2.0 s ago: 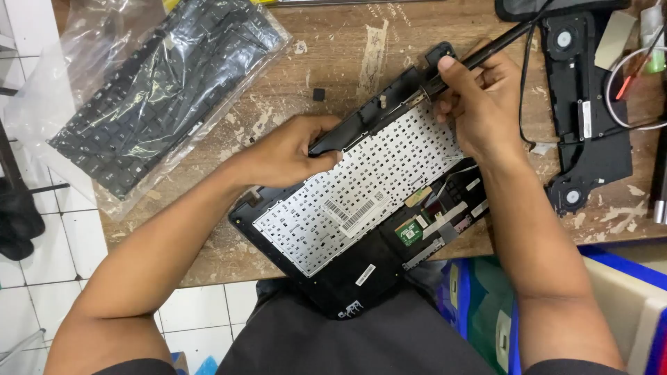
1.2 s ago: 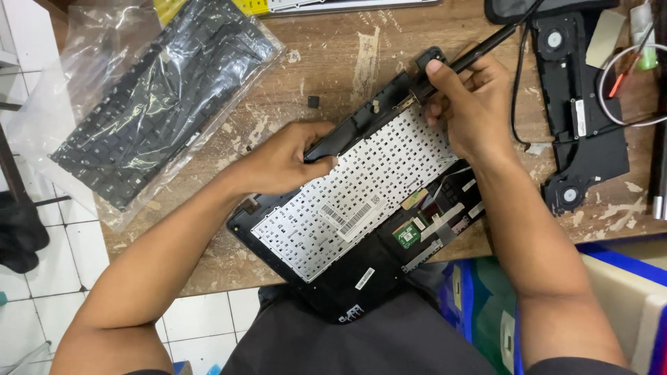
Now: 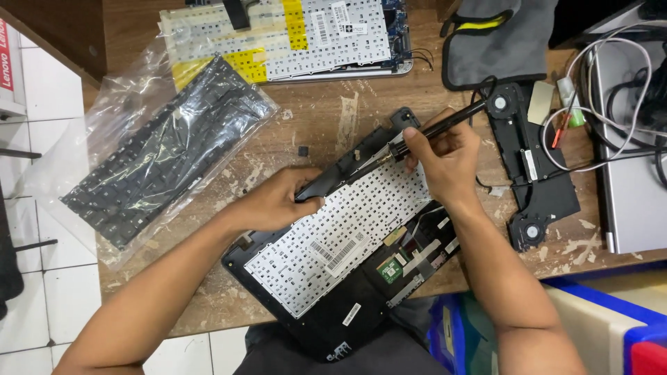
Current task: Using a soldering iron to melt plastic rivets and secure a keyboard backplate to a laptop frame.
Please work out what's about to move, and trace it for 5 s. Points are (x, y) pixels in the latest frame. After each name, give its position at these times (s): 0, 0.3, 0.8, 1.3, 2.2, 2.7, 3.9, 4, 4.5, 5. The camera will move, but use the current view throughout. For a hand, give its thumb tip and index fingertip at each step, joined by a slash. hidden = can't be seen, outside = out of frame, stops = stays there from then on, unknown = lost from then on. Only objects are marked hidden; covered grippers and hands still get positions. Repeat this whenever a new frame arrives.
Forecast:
black soldering iron: (404, 147) (407, 153) (412, 156) (409, 155) (410, 157) (414, 158) (409, 158) stops
right hand: (407, 131)/(418, 139) (410, 138)/(423, 140) (415, 144)/(427, 142) (416, 140)/(427, 140) (412, 146)/(424, 144) (419, 145)/(429, 142) (410, 147)/(423, 143) (409, 148)/(423, 146) (409, 156)/(425, 148) (410, 156)/(425, 149)

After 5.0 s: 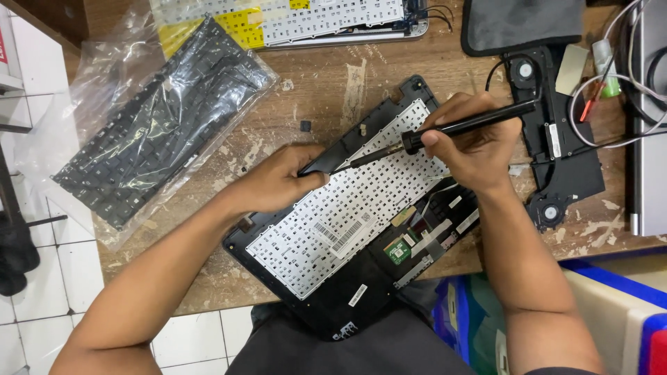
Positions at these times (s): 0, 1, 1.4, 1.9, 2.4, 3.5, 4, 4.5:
black laptop frame with white keyboard backplate: (354, 211) (355, 211) (361, 205) (382, 185) (387, 171) stops
black soldering iron: (423, 139) (442, 128) (448, 123) (451, 121) (452, 120) (435, 130) (429, 135) (427, 143)
left hand: (321, 180)/(326, 155) (325, 181)/(326, 149) (325, 177)/(324, 143) (334, 185)/(346, 160) (331, 173)/(342, 172) (338, 199)/(333, 186) (339, 198)/(345, 177) (334, 218)/(322, 144)
right hand: (422, 131)/(439, 122) (450, 115)/(463, 107) (459, 102)/(466, 107) (466, 98)/(470, 101) (466, 97)/(469, 101) (446, 109)/(453, 109) (439, 115)/(447, 114) (435, 123)/(441, 120)

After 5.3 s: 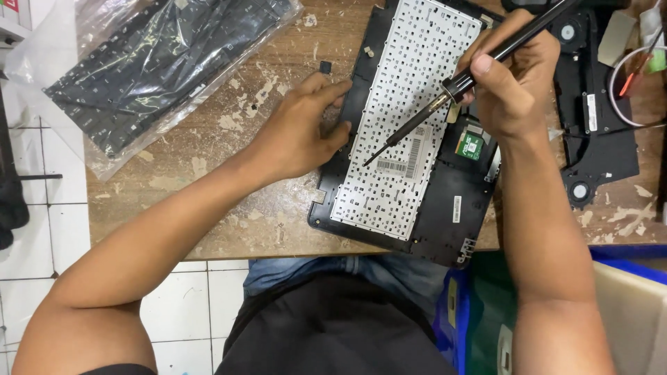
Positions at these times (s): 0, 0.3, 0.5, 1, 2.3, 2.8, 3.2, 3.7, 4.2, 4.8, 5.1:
black soldering iron: (461, 83) (460, 86) (455, 87) (456, 82) (467, 69) stops
small black plastic keycap: (325, 67) (325, 67) (327, 67) hidden (363, 153) stops
left hand: (348, 131)/(353, 81) (322, 75)/(323, 42) (328, 72)/(326, 56) (349, 122)/(349, 110) (361, 158)/(358, 151) stops
right hand: (477, 55)/(481, 57) (474, 56)/(479, 59) (468, 58)/(475, 61) (468, 52)/(479, 56) (479, 39)/(486, 52) (477, 39)/(483, 52) (479, 38)/(485, 51) (476, 39)/(486, 53) stops

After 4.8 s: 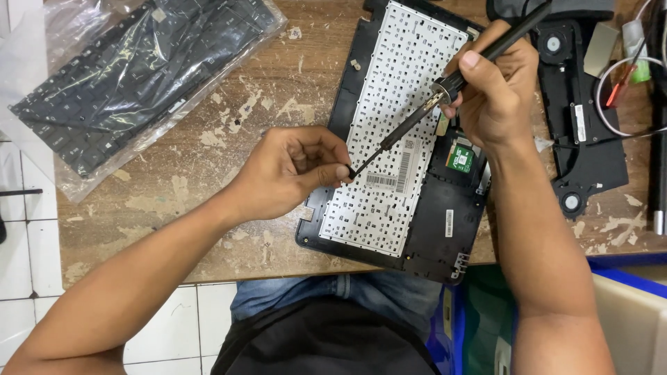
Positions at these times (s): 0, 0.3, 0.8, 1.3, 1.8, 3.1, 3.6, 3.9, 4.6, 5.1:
small black plastic keycap: (351, 172) (351, 172) (350, 170) (349, 169) (350, 168) (351, 171) (342, 156) (340, 147) (323, 142) (312, 139)
left hand: (346, 175)/(348, 167) (346, 175)/(347, 167) (346, 173)/(348, 165) (347, 172)/(348, 164) (347, 171)/(348, 163) (347, 173)/(349, 165) (336, 160)/(340, 150) (335, 152)/(337, 140) (313, 146)/(325, 148) (284, 125)/(295, 132)
right hand: (462, 55)/(468, 69) (459, 55)/(468, 70) (457, 55)/(466, 70) (458, 55)/(465, 70) (457, 56)/(466, 70) (456, 58)/(465, 71) (447, 62)/(462, 76) (458, 58)/(471, 73) (466, 50)/(476, 70) (453, 54)/(466, 69)

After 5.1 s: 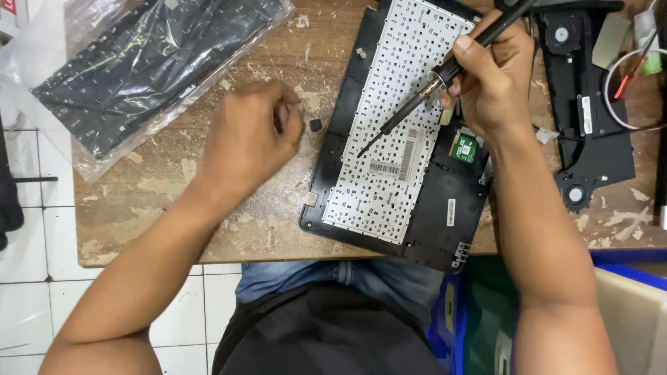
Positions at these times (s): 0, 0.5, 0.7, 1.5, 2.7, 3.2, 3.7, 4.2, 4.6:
black laptop frame with white keyboard backplate: (406, 126) (406, 126) (406, 126) (406, 111) stops
black soldering iron: (448, 72) (439, 73) (441, 73) (455, 55) (446, 57) (441, 61) stops
left hand: (289, 110)/(299, 117) (317, 162)/(317, 161) (315, 165)/(319, 158) (337, 134)/(343, 127) (334, 137)/(347, 118) (333, 134)/(346, 119) (332, 138)/(343, 121) stops
right hand: (456, 40)/(470, 56) (443, 46)/(456, 57) (448, 46)/(456, 59) (467, 34)/(473, 43) (457, 38)/(464, 41) (455, 40)/(461, 43) (449, 42)/(453, 46) stops

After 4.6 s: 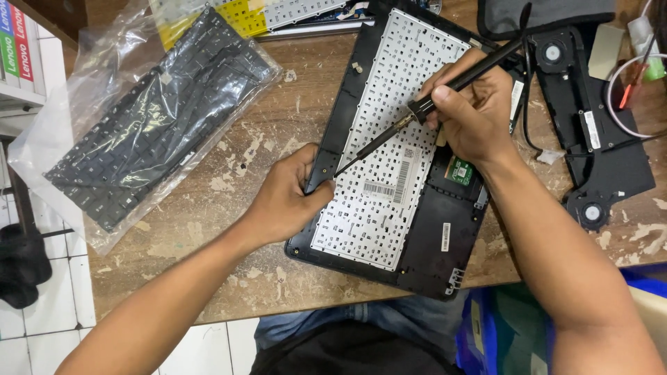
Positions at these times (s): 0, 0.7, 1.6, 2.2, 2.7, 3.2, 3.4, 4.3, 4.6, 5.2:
black soldering iron: (426, 105) (426, 105) (428, 104) (425, 105) (431, 109) (439, 109) (436, 112) (426, 107) stops
left hand: (332, 189)/(343, 171) (332, 189)/(342, 173) (333, 188)/(339, 175) (333, 187)/(342, 173) (332, 187)/(340, 176) (332, 188)/(344, 164) (332, 187)/(344, 164) (333, 186)/(334, 181) (331, 187)/(340, 173) (333, 186)/(340, 174)
right hand: (435, 89)/(441, 90) (436, 88)/(442, 90) (438, 86)/(444, 91) (435, 84)/(443, 89) (438, 88)/(451, 94) (449, 90)/(468, 93) (445, 95)/(459, 97) (435, 95)/(440, 88) (434, 97)/(441, 87) (438, 107)/(446, 89)

